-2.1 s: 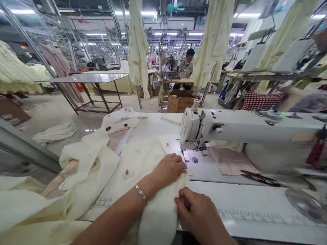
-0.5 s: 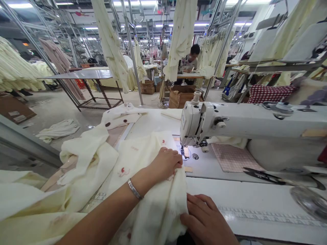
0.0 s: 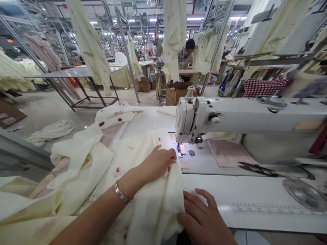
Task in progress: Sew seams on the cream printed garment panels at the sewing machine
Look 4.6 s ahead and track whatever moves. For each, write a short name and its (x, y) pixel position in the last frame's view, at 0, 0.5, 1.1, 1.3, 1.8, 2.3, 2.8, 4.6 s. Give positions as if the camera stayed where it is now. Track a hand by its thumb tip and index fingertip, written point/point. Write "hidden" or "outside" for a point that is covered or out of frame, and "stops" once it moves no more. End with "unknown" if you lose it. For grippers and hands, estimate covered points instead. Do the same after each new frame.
cream printed garment panel: (148, 185) (149, 185) (148, 185) (148, 184) (145, 176) (150, 171) (150, 170) (150, 175)
left hand: (172, 158)/(175, 162) (174, 162)/(176, 163) (174, 162)/(176, 164) (177, 163)/(178, 165) (179, 164)/(180, 154) (177, 163)/(179, 158) (176, 164)/(178, 161) (149, 182)/(153, 159)
right hand: (184, 215)/(179, 218) (187, 216)/(184, 222) (189, 212)/(184, 220) (189, 213)/(182, 218) (186, 180)/(181, 186) (188, 182)/(180, 185) (191, 183)/(181, 186) (143, 154)/(142, 145)

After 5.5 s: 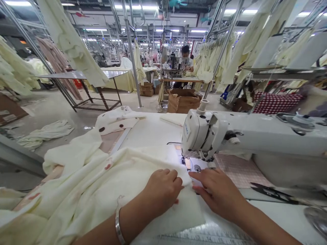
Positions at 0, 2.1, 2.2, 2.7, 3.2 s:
cream printed garment panel: (141, 191) (149, 193) (155, 193) (164, 201) (170, 204)
right hand: (197, 181)/(188, 174) (193, 172)/(196, 177) (199, 167)/(197, 171) (188, 201)/(184, 176) (195, 194)/(188, 173)

